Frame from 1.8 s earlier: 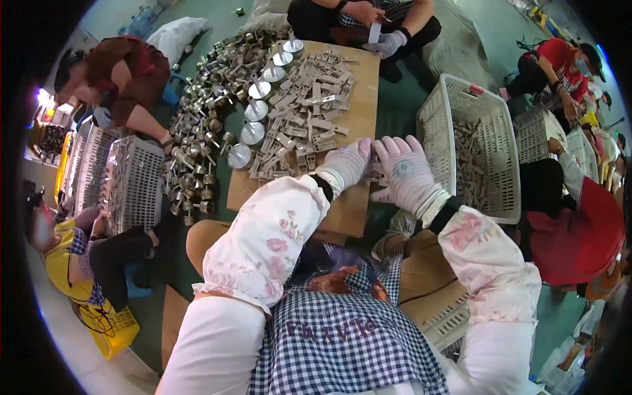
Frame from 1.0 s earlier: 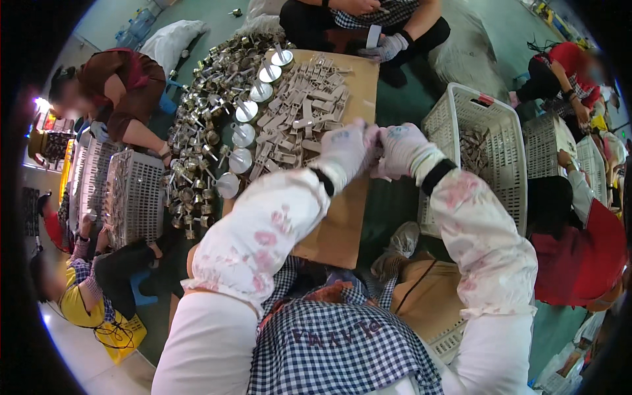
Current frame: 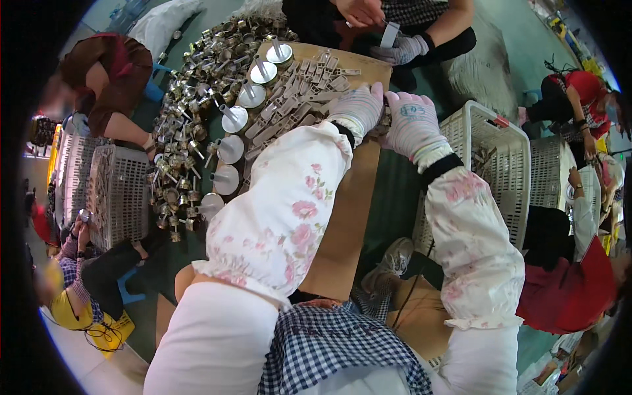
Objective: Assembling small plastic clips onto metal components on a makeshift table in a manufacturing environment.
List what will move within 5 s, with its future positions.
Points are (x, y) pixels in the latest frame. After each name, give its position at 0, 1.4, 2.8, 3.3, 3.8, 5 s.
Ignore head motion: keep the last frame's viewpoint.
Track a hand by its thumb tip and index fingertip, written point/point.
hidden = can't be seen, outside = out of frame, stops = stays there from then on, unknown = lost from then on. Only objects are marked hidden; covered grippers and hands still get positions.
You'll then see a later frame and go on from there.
metal component ringed with beige clips: (383, 120) (383, 128) (359, 198) (366, 210) (370, 201) (409, 241)
left hand: (377, 92)/(369, 95) (381, 102)/(375, 99) (347, 205)/(350, 178) (340, 200)/(341, 189) (346, 191)/(344, 181) (385, 263)/(386, 256)
right hand: (384, 136)/(391, 102) (384, 139)/(391, 95) (364, 225)/(376, 187) (369, 127)/(397, 104) (370, 186)/(375, 183) (422, 288)/(388, 251)

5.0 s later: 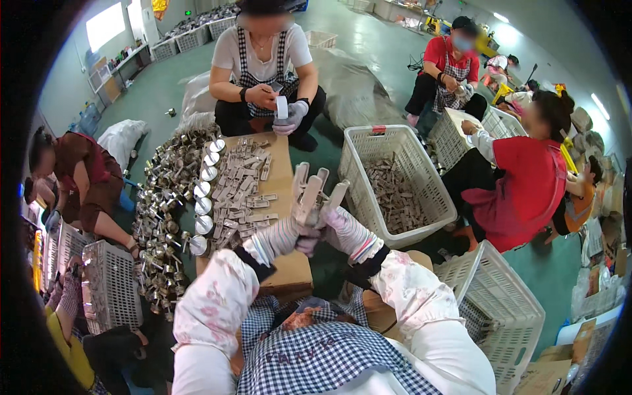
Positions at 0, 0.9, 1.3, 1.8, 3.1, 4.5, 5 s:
metal component ringed with beige clips: (314, 200) (298, 220) (288, 230) (424, 200) hidden (488, 310) (488, 310)
left hand: (313, 228)/(316, 230) (266, 235)/(280, 221) (254, 229)/(272, 217) (279, 251)/(290, 253) (288, 273)/(286, 269) (279, 160)/(284, 170) (270, 159)/(277, 171)
right hand: (328, 211)/(304, 211) (282, 254)/(292, 213) (279, 266)/(285, 225) (402, 235)/(416, 211) (473, 285)/(476, 289) (299, 237)/(305, 236) (299, 244)/(305, 240)

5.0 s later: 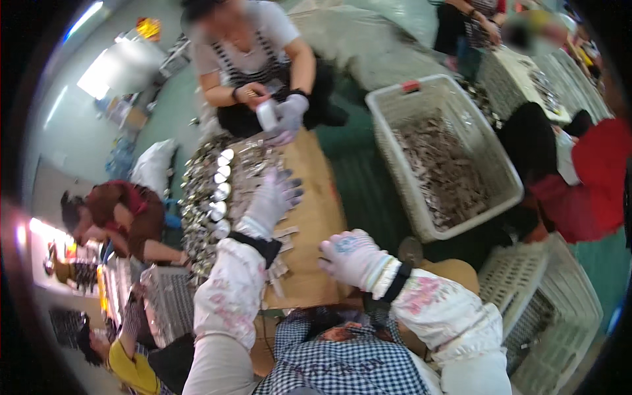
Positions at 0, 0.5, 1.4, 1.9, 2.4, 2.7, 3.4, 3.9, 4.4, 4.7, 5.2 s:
left hand: (274, 165)/(290, 173) (268, 167)/(288, 175) (262, 177)/(290, 182) (280, 211)/(316, 220) (255, 164)/(283, 183) (267, 161)/(290, 177) (248, 163)/(288, 172) (251, 169)/(286, 184) (263, 169)/(288, 177) (281, 172)/(298, 181) (308, 247)/(320, 248)
right hand: (322, 263)/(331, 254) (316, 266)/(326, 257) (324, 271)/(331, 257) (334, 282)/(337, 267) (331, 279)/(330, 263) (334, 281)/(331, 260) (316, 174)/(317, 177) (286, 163)/(291, 176) (289, 175)/(295, 178) (296, 179)/(300, 185) (317, 259)/(324, 263)

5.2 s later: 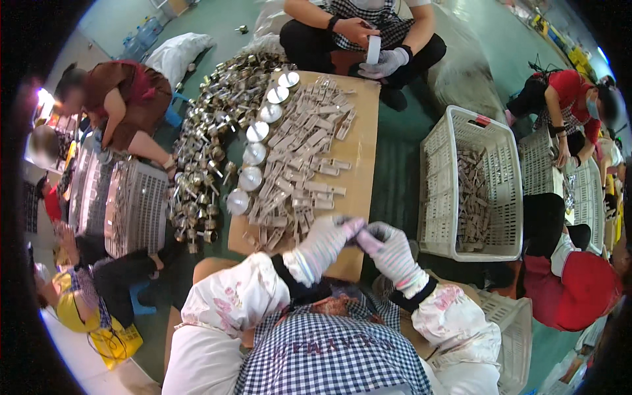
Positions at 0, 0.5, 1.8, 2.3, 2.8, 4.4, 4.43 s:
beige plastic clip: hidden hidden (379, 226) (363, 254) (366, 249) (363, 261) (363, 261)
left hand: (360, 219)/(365, 224) (355, 278)/(355, 277) (364, 274)/(365, 273) (361, 273)/(362, 272) (361, 275)/(363, 272) (365, 278)/(366, 277) (364, 278)/(365, 276)
right hand: (360, 234)/(361, 239) (366, 246)/(369, 231) (383, 236)/(389, 214) (379, 258)/(379, 254) (381, 249)/(381, 249) (376, 240)/(380, 231) (380, 240)/(384, 229)

